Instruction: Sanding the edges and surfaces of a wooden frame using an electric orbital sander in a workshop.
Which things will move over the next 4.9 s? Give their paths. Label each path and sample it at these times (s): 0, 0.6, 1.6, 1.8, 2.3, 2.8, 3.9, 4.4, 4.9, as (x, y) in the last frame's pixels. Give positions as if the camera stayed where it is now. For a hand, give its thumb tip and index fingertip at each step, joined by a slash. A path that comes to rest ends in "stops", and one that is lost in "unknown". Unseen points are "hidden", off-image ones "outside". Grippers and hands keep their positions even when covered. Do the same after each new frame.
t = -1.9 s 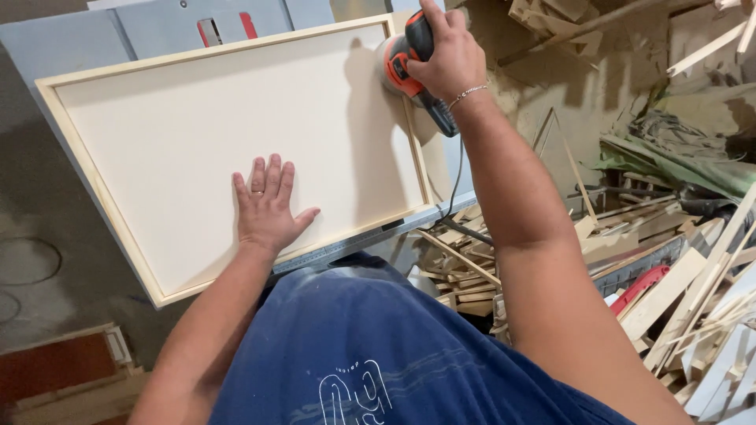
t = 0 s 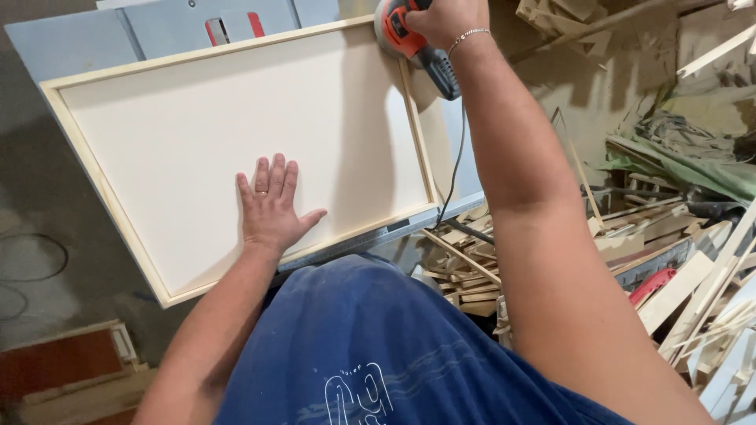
orange and black orbital sander: (410, 29) (422, 86) (449, 199) (449, 214) (415, 226) (311, 270) (293, 276) (424, 227) (448, 184)
left hand: (323, 212)/(293, 163) (322, 211)/(288, 161) (325, 214)/(284, 166) (321, 216)/(283, 167) (270, 231)/(275, 172) (261, 240)/(269, 182) (267, 232)/(272, 173) (317, 216)/(284, 175) (321, 213)/(288, 167)
right hand: (420, 23)/(438, 18) (426, 91)/(431, 33) (447, 218)/(460, 173) (447, 230)/(464, 184) (412, 239)/(435, 195) (310, 283)/(321, 240) (281, 291)/(290, 247) (415, 242)/(437, 201) (442, 203)/(457, 156)

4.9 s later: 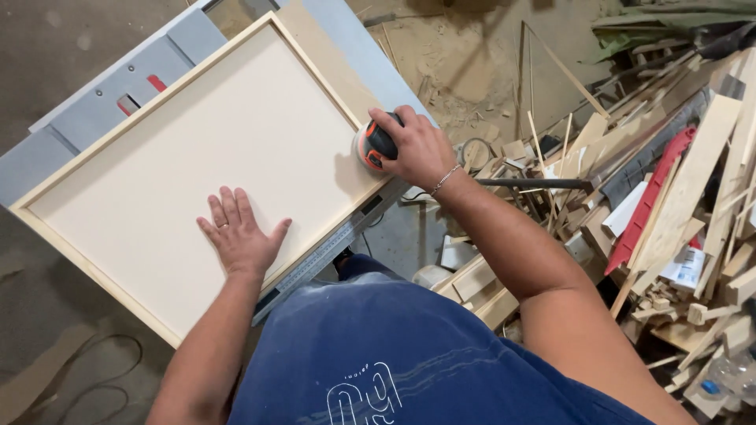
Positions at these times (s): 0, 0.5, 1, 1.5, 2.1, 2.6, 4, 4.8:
wooden frame with white panel: (210, 177) (210, 177) (210, 177) (210, 177) (210, 177) (210, 177) (216, 198) (152, 224)
orange and black orbital sander: (380, 143) (334, 82) (290, 27) (260, 15) (217, 45) (274, 4) (386, 165) (382, 165)
left hand: (287, 221)/(241, 193) (291, 220)/(239, 189) (292, 218)/(241, 186) (295, 217)/(242, 184) (292, 217)/(240, 184) (291, 214)/(240, 184) (292, 224)/(271, 212) (205, 307)/(172, 320)
right hand: (384, 163)/(374, 113) (336, 97)/(320, 43) (289, 25)/outside (260, 0)/outside (210, 33)/(211, 11) outside (391, 182)/(373, 134) (391, 179)/(373, 126)

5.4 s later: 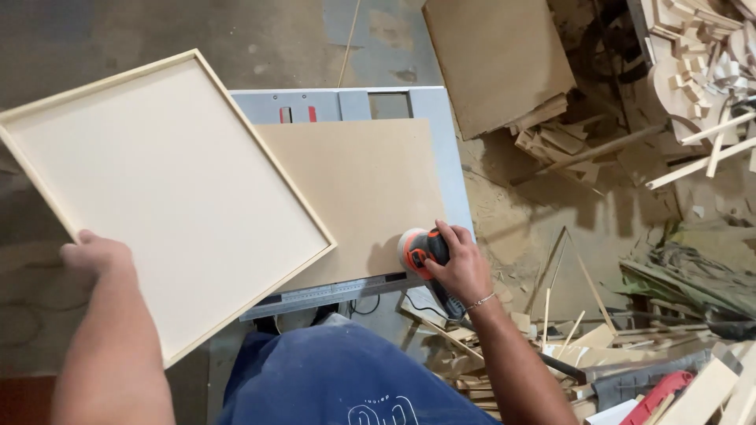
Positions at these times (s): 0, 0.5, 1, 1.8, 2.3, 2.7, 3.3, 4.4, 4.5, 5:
wooden frame with white panel: (163, 203) (232, 163) (301, 182) (293, 190) (296, 198) stops
orange and black orbital sander: (426, 251) (430, 283) (433, 301) (444, 258) (439, 254) (412, 259) (325, 282) (229, 300) (249, 296) (351, 278)
left hand: (80, 236)/(83, 252) (155, 102)/(142, 113) (310, 118)/(296, 121) (260, 238)/(251, 199) (255, 244)/(248, 201) (253, 244)/(246, 203) (245, 244)/(242, 207) stops
right hand: (428, 262)/(437, 221) (433, 299)/(452, 260) (434, 320)/(463, 283) (443, 269)/(463, 232) (439, 266)/(454, 230) (410, 269)/(429, 231) (322, 294)/(344, 252) (219, 319)/(235, 271) (238, 311)/(259, 268) (343, 285)/(371, 249)

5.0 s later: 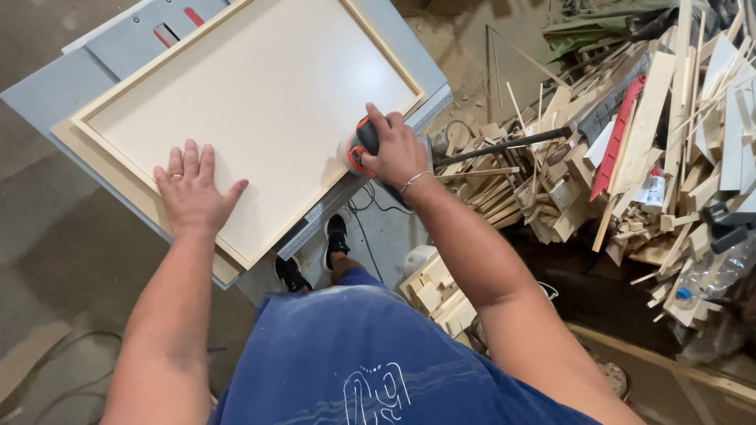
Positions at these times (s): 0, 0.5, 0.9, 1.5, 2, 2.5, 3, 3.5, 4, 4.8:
orange and black orbital sander: (367, 145) (409, 105) (423, 95) (372, 146) (302, 215) (258, 258) (315, 199) (396, 129) (435, 95) (369, 147)
right hand: (364, 156)/(369, 106) (407, 105)/(420, 59) (426, 93)/(441, 46) (372, 151)/(378, 98) (308, 236)/(293, 182) (276, 280)/(238, 238) (315, 221)/(304, 171) (396, 141)/(403, 89) (438, 95)/(452, 48) (369, 159)/(367, 105)

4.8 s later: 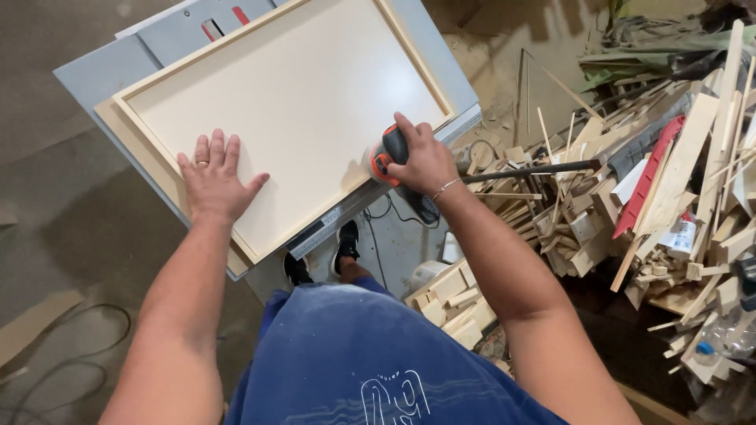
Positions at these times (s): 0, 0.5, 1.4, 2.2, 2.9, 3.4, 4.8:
orange and black orbital sander: (392, 157) (313, 218) (290, 234) (408, 150) (456, 122) (388, 163) (198, 237)
left hand: (265, 175)/(236, 141) (264, 176)/(235, 142) (262, 176)/(234, 142) (262, 175)/(234, 142) (265, 174)/(231, 139) (264, 176)/(233, 143) (137, 152)/(201, 134)
right hand: (391, 169)/(396, 115) (312, 242)/(302, 188) (297, 258)/(276, 208) (407, 158)/(419, 109) (460, 124)/(481, 81) (392, 171)/(400, 119) (216, 258)/(169, 215)

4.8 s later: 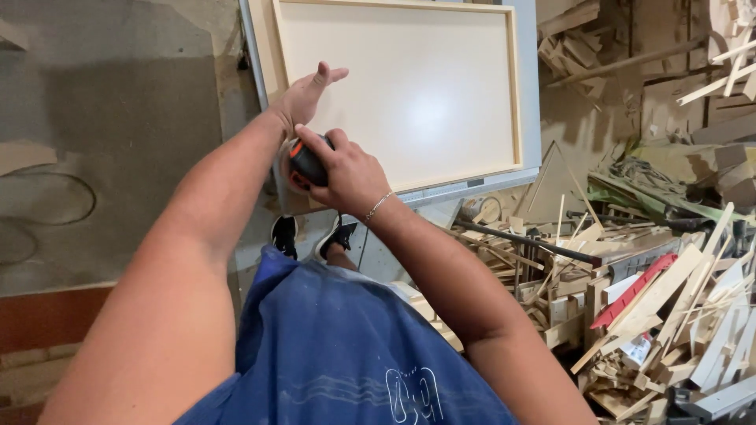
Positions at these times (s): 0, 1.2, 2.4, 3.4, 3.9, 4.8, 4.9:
orange and black orbital sander: (308, 163) (414, 182) (520, 165) (565, 162) (564, 140) (558, 49) (556, 40)
left hand: (322, 61)/(349, 73) (358, 124)/(344, 92) (418, 147)/(393, 109) (427, 134)/(408, 101) (469, 136)/(445, 102) stops
right hand: (311, 190)/(299, 130) (412, 202)/(425, 152) (509, 178)/(525, 142) (562, 176)/(582, 139) (563, 155)/(575, 115) (561, 54)/(576, 7) (560, 41)/outside

